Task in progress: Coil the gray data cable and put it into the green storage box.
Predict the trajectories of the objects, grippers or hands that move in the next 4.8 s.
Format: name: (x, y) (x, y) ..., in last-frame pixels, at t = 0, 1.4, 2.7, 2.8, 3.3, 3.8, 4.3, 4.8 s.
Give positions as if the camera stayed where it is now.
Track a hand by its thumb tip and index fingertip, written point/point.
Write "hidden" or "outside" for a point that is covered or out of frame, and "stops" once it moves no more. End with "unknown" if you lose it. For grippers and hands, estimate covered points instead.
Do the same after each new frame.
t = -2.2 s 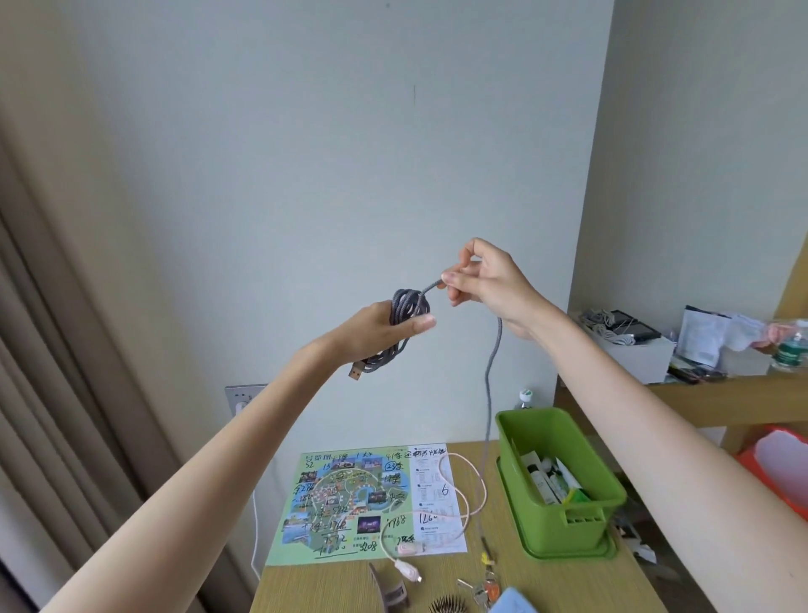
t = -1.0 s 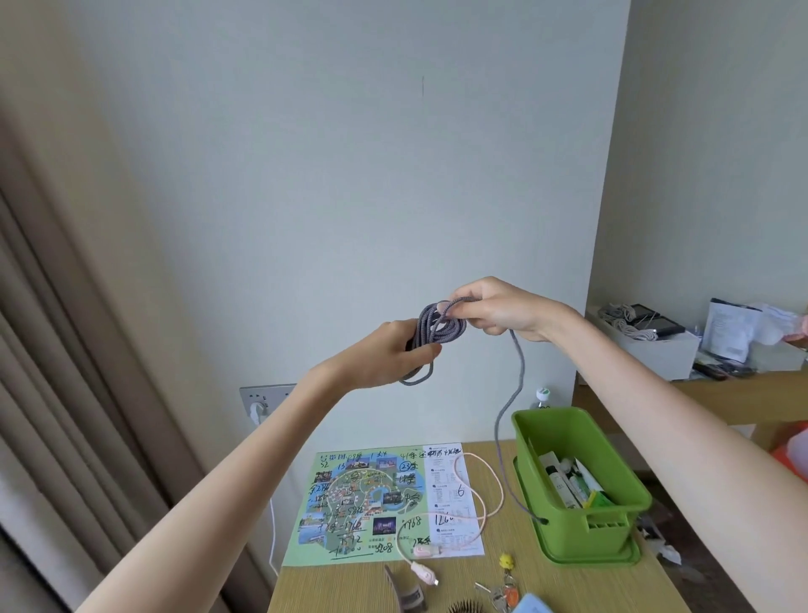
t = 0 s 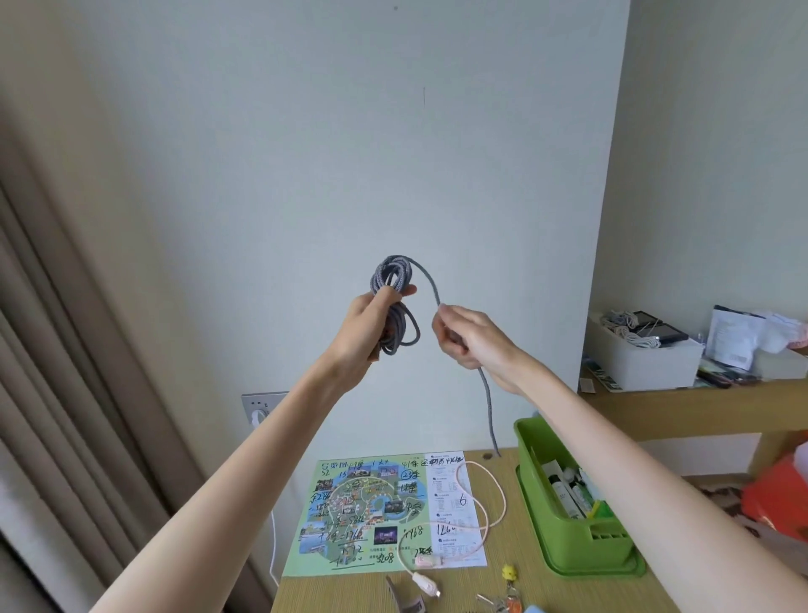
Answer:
gray braided data cable: (394, 293) (425, 351) (405, 337) (421, 358) (440, 328) (444, 332) (444, 334) (444, 350)
left hand: (398, 294)/(419, 295) (435, 346)/(422, 367) (406, 359)/(394, 335) (418, 375)/(409, 348) (441, 341)/(445, 305) (452, 345)/(446, 338) (453, 342)/(447, 350) (443, 366)/(439, 354)
right hand: (440, 307)/(442, 337) (439, 304)/(446, 307) (421, 339)/(432, 354) (423, 324)/(445, 338) (454, 309)/(448, 316) (462, 309)/(460, 317) (453, 298)/(450, 301) (450, 326)/(447, 327)

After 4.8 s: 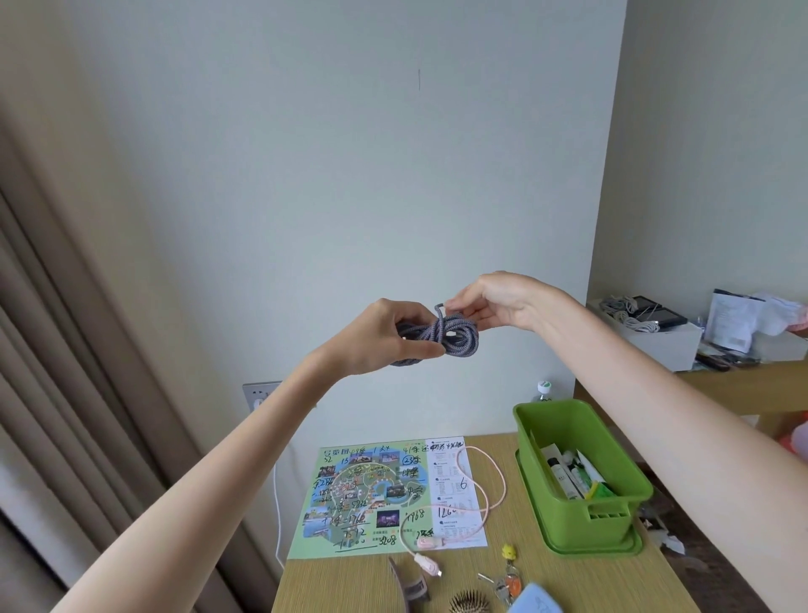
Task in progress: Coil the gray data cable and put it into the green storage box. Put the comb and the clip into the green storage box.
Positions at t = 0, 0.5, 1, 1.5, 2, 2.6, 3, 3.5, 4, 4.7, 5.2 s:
gray braided data cable: (441, 335) (437, 326) (442, 342) (438, 363) (504, 401) (566, 434) (560, 430) (553, 451) stops
wooden hairbrush comb: (468, 603) (468, 603) (468, 603) (468, 603) (468, 603) (468, 603) (468, 603) (468, 603) (468, 603) outside (439, 532)
keys with yellow charm: (509, 579) (509, 579) (509, 579) (509, 579) (509, 579) (509, 579) (509, 579) (509, 579) (509, 579) (506, 579) (525, 528)
left hand: (440, 350)/(436, 339) (437, 344)/(428, 339) (438, 358)/(437, 333) (444, 373)/(445, 378) (512, 413)/(510, 413) (574, 434)/(569, 412) (553, 423)/(555, 411) (545, 425)/(549, 427) (477, 522)/(484, 526) outside/(469, 588) (448, 551)/(439, 537)
right hand: (447, 311)/(444, 312) (445, 309)/(449, 309) (455, 333)/(447, 339) (457, 370)/(463, 362) (534, 358)/(544, 368) (583, 416)/(580, 413) (572, 417)/(575, 412) (569, 435)/(562, 429) (530, 515)/(515, 506) (522, 566)/(514, 568) (519, 501)/(522, 503)

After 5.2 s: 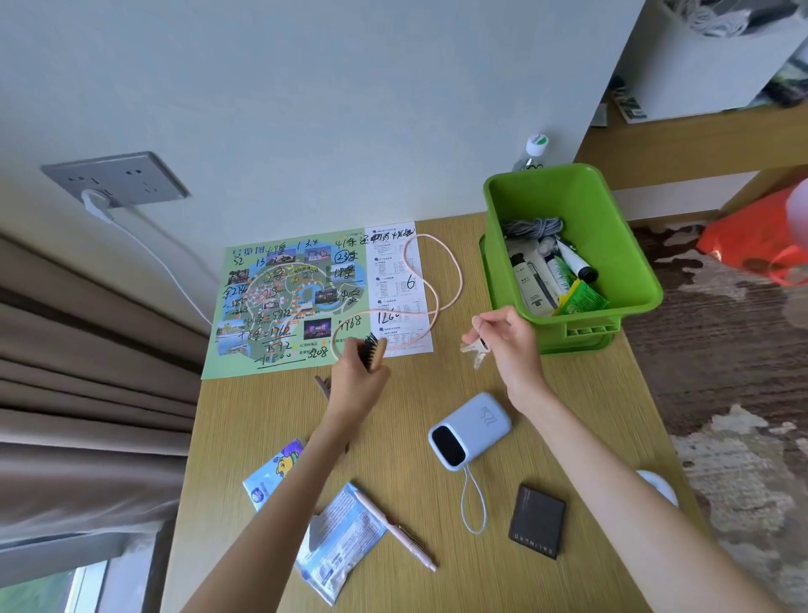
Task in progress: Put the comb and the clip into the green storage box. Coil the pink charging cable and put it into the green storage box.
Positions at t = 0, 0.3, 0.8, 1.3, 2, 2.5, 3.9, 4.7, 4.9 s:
wooden hairbrush comb: (371, 354) (311, 375) (317, 389) (318, 359) (359, 291) (380, 270) hidden (529, 252) (529, 252)
brown hair claw clip: (326, 386) (343, 415) (343, 415) (341, 375) (382, 311) (402, 292) (576, 258) stops
keys with yellow charm: (478, 349) (499, 377) (529, 420) hidden hidden (615, 279) hidden hidden hidden
light blue power bank: (470, 430) (470, 430) (461, 434) (460, 388) (553, 283) (561, 293) stops
left hand: (382, 373)/(372, 359) (344, 381)/(308, 388) (337, 396)/(317, 406) (334, 358)/(325, 370) (379, 290)/(369, 297) (400, 271)/(389, 278) (558, 244)/(528, 230) (345, 348)/(338, 337) (357, 354)/(339, 355)
right hand: (475, 321)/(479, 323) (451, 412)/(450, 378) (496, 447)/(460, 396) (476, 417)/(466, 365) (573, 309)/(571, 267) (569, 246)/(575, 258) (628, 263)/(637, 232) (440, 319)/(424, 298) (433, 334)/(414, 307)

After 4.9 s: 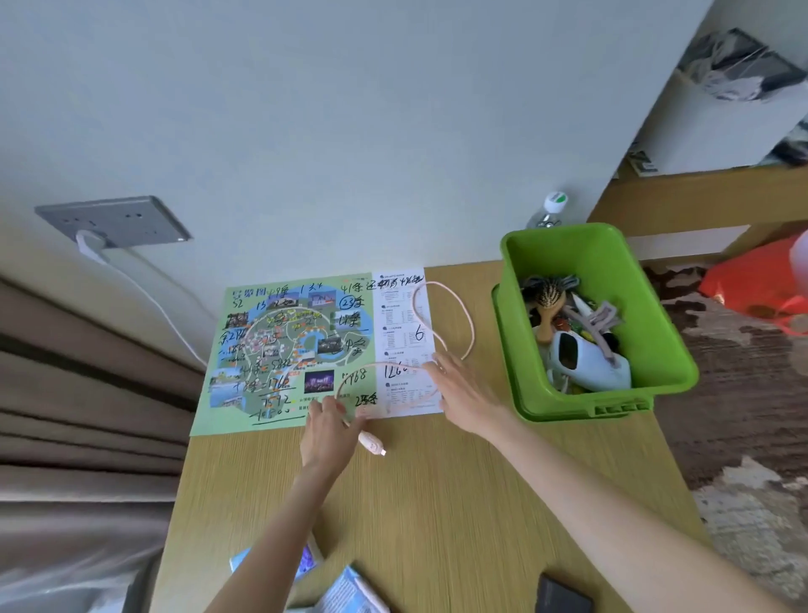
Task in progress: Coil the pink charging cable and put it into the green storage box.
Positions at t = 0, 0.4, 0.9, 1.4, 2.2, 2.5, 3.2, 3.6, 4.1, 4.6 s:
pink charging cable: (436, 354) (444, 369) (439, 400) (428, 423) (440, 448) (445, 448) (441, 435) (440, 491) (510, 544) (500, 401)
white charger plug: outside outside outside outside (337, 572) (344, 560) (343, 534) (333, 468) (301, 433) (215, 408)
left hand: (362, 413)/(342, 412) (342, 414)/(332, 411) (309, 472)/(313, 464) outside/(306, 601) (355, 611)/(338, 562) (360, 600)/(347, 549) (365, 581)/(351, 519) (357, 517)/(338, 451) (335, 488)/(316, 408) (183, 397)/(224, 356)
right hand: (445, 394)/(425, 363) (395, 413)/(400, 405) (388, 514)/(403, 499) (402, 572)/(404, 575) (370, 593)/(376, 574) (376, 580)/(379, 560) (379, 532)/(387, 543) (382, 480)/(390, 489) (364, 475)/(383, 464) (493, 344)/(453, 355)

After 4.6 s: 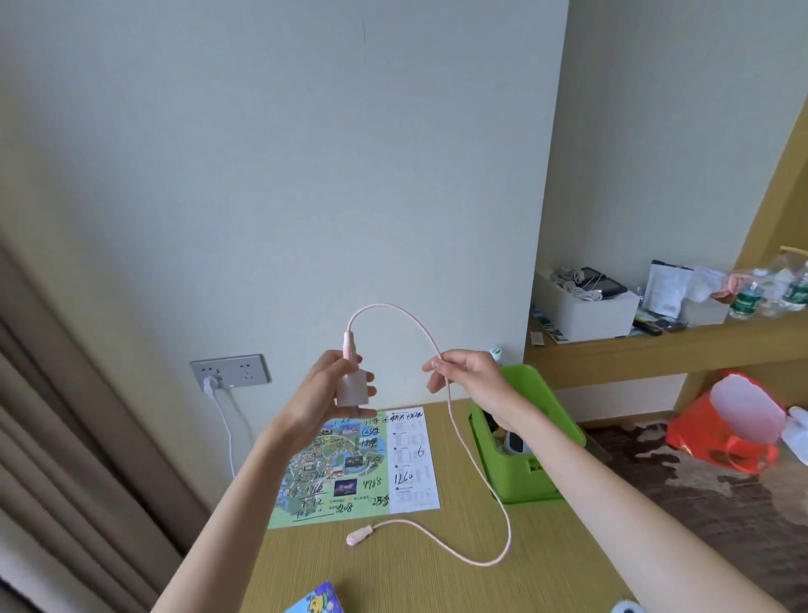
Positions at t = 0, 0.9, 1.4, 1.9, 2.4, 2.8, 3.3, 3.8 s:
pink charging cable: (453, 417) (441, 417) (410, 361) (396, 345) (362, 300) (379, 317) (334, 311) (320, 314)
white charger plug: (352, 387) (353, 360) (320, 371) (350, 400) (323, 367) (351, 372) (333, 354) (299, 367)
left hand: (356, 368)/(361, 365) (364, 319)/(368, 334) (337, 335)/(337, 345) (390, 369)/(384, 382) (344, 324)/(349, 336) (380, 332)/(386, 342) (340, 308)/(354, 321) (329, 329)/(327, 340)
right hand: (436, 363)/(426, 371) (400, 372)/(409, 403) (425, 360)/(421, 368) (387, 327)/(390, 331) (416, 339)/(407, 357) (389, 335)/(382, 360) (385, 349)/(384, 378) (416, 355)/(409, 355)

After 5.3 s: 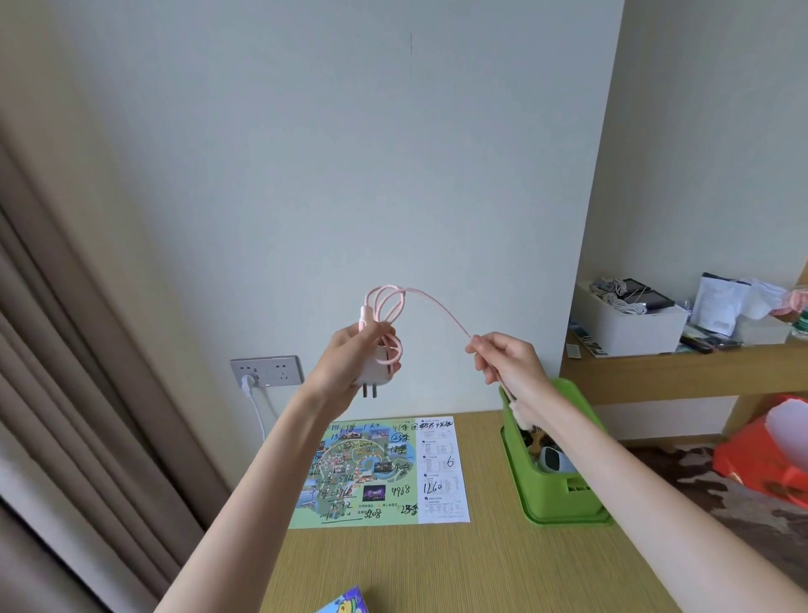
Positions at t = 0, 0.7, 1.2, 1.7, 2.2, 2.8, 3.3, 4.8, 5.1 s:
pink charging cable: (389, 310) (415, 324) (397, 329) (439, 360) (431, 355) (429, 326) (413, 328) (431, 336) (428, 342)
white charger plug: (374, 367) (403, 379) (378, 386) (404, 408) (394, 400) (388, 379) (379, 386) (391, 394) (384, 401)
left hand: (390, 326)/(395, 339) (419, 334)/(429, 346) (395, 340)/(396, 341) (442, 379)/(446, 378) (446, 373)/(446, 374) (432, 333)/(415, 325) (411, 332)/(407, 325) (443, 340)/(433, 332) (445, 350)/(433, 341)
right hand: (474, 339)/(467, 354) (428, 353)/(434, 377) (455, 369)/(451, 367) (435, 328)/(439, 333) (432, 318)/(436, 330) (449, 346)/(445, 357) (457, 338)/(446, 322) (441, 317)/(437, 320) (441, 320)/(434, 323)

